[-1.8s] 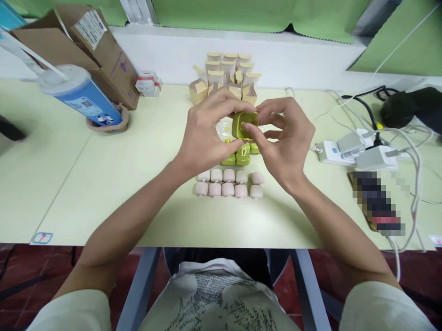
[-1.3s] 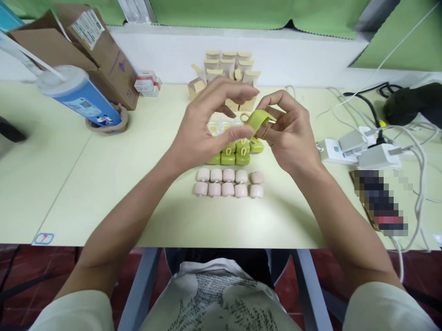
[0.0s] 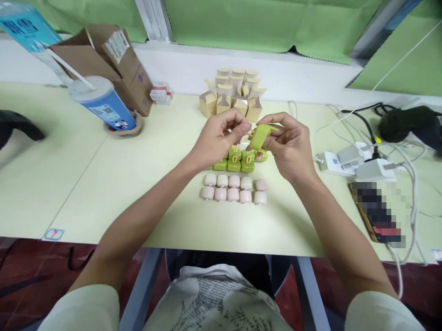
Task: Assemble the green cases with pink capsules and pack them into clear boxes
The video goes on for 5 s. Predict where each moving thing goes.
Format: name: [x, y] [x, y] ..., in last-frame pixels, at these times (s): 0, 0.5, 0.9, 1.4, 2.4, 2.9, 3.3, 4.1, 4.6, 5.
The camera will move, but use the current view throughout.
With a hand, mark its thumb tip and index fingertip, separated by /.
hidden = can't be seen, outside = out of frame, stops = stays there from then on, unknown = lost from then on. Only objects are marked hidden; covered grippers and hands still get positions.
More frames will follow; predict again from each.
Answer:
green case with yellow loop: [260, 137] [264, 160] [260, 166] stops
left hand: [258, 122]/[244, 133] [196, 151]/[196, 155] [203, 156]/[203, 157] [202, 154]/[202, 154] [230, 207]/[235, 181] [230, 198]/[236, 182] [231, 212]/[236, 187] [233, 212]/[238, 178] [233, 216]/[237, 178] [232, 216]/[232, 179]
right hand: [253, 133]/[257, 125] [278, 165]/[270, 163] [269, 173]/[261, 171] [267, 170]/[262, 165] [235, 207]/[234, 181] [234, 201]/[233, 183] [232, 212]/[232, 188] [230, 208]/[230, 184] [229, 210]/[230, 180] [233, 211]/[239, 177]

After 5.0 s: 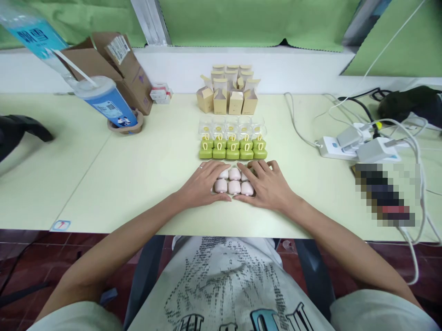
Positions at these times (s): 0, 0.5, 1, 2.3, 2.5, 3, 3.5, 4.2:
green case with yellow loop: [206, 153] [206, 153] [206, 153] [199, 161] [195, 159] [218, 162] [218, 170] [220, 169]
pink capsule: hidden [262, 175] [269, 170] [261, 121] [255, 128] [233, 154] [225, 164] [223, 161]
left hand: [233, 202]/[231, 167] [219, 195]/[216, 177] [207, 190]/[214, 180] [204, 165]/[206, 153] [201, 163]/[202, 156] [221, 174]/[220, 149] [221, 182]/[220, 157] [223, 180]/[218, 154]
right hand: [233, 197]/[238, 164] [270, 175]/[259, 170] [269, 175]/[260, 166] [255, 128]/[257, 116] [250, 133]/[252, 122] [232, 163]/[230, 145] [224, 169]/[214, 161] [220, 163]/[216, 157]

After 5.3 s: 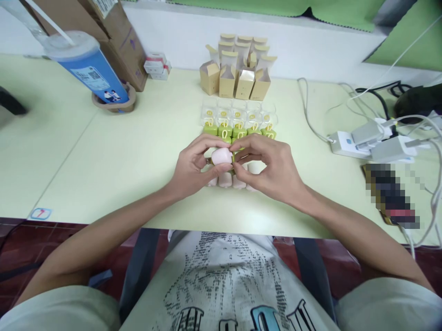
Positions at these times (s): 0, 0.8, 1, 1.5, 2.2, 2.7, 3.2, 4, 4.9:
green case with yellow loop: [222, 162] [226, 165] [229, 155] [241, 143] [251, 133] [245, 123] [208, 126] [207, 130] [208, 130]
green case with yellow loop: [211, 130] [211, 130] [211, 130] [211, 130] [211, 130] [207, 139] [197, 161] stops
pink capsule: [222, 156] [226, 161] [221, 152] [229, 143] [240, 132] [237, 129] hidden hidden hidden
left hand: [233, 171]/[231, 148] [233, 175]/[236, 153] [227, 167]/[228, 141] [230, 170]/[233, 136] [205, 139]/[210, 131] [201, 143]/[205, 142] [187, 124]/[189, 127] [195, 136]/[201, 132] [196, 137]/[198, 137]
right hand: [235, 164]/[230, 156] [241, 164]/[236, 162] [227, 168]/[225, 146] [234, 153]/[237, 131] [245, 144]/[249, 123] [243, 132]/[247, 112] [208, 134]/[201, 123] [209, 135]/[206, 128] [217, 120]/[211, 125]

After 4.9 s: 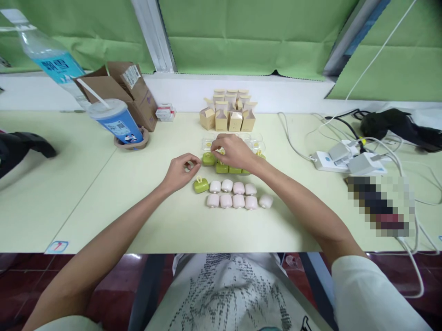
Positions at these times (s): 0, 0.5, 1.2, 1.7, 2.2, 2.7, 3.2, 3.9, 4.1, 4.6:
green case with yellow loop: [201, 186] [201, 186] [201, 186] [201, 186] [201, 186] [201, 186] [201, 186] [201, 184] [199, 182] [227, 175]
pink capsule: [266, 201] [266, 201] [266, 201] [266, 201] [266, 201] [266, 201] [266, 201] [266, 201] [267, 202] [250, 174]
left hand: [199, 165]/[201, 165] [200, 166]/[203, 165] [200, 167]/[204, 165] [201, 167]/[204, 165] [205, 166]/[209, 166] [205, 165]/[207, 166] [203, 165]/[206, 165] [208, 192]/[212, 177] [204, 192]/[209, 179] [231, 191]/[231, 167]
right hand: [215, 151]/[211, 155] [214, 156]/[210, 160] [215, 152]/[210, 158] [215, 150]/[208, 153] [230, 133]/[223, 139] [212, 153]/[210, 157] [211, 152]/[208, 153] [243, 161]/[247, 165] [260, 207]/[264, 195] [250, 186]/[245, 166]

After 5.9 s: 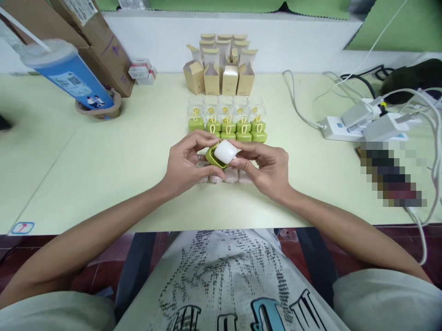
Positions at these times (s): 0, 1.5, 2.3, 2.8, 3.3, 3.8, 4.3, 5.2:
pink capsule: [226, 152] [224, 155] [258, 148] [240, 155] [232, 159] [232, 160] [229, 158] [220, 151]
left hand: [227, 180]/[219, 146] [231, 175]/[223, 148] [230, 177]/[220, 147] [234, 182]/[218, 150] [231, 182]/[215, 155] [235, 186]/[219, 156] [234, 182]/[215, 152] [231, 181]/[214, 147]
right hand: [229, 160]/[225, 145] [229, 166]/[231, 148] [243, 162]/[251, 136] [230, 172]/[233, 145] [223, 169]/[221, 150] [221, 169]/[218, 151] [219, 164]/[215, 149] [233, 161]/[224, 145]

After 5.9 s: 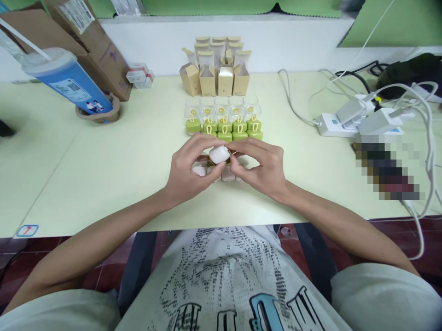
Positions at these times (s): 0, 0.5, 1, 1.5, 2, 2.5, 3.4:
green case with yellow loop: [221, 160] [222, 162] [223, 164] [230, 148] [235, 147] [197, 118] [192, 136]
pink capsule: [219, 154] [221, 160] [222, 160] [219, 148] [225, 146] hidden hidden
left hand: [224, 163]/[228, 148] [227, 167]/[236, 155] [230, 167]/[234, 153] [223, 164]/[225, 132] [224, 174]/[223, 124] [165, 124]/[168, 120] [178, 136]/[180, 129]
right hand: [233, 155]/[221, 150] [233, 155]/[222, 153] [234, 156]/[223, 153] [223, 163]/[222, 136] [229, 159]/[236, 134] [204, 128]/[193, 111] [197, 134]/[192, 131]

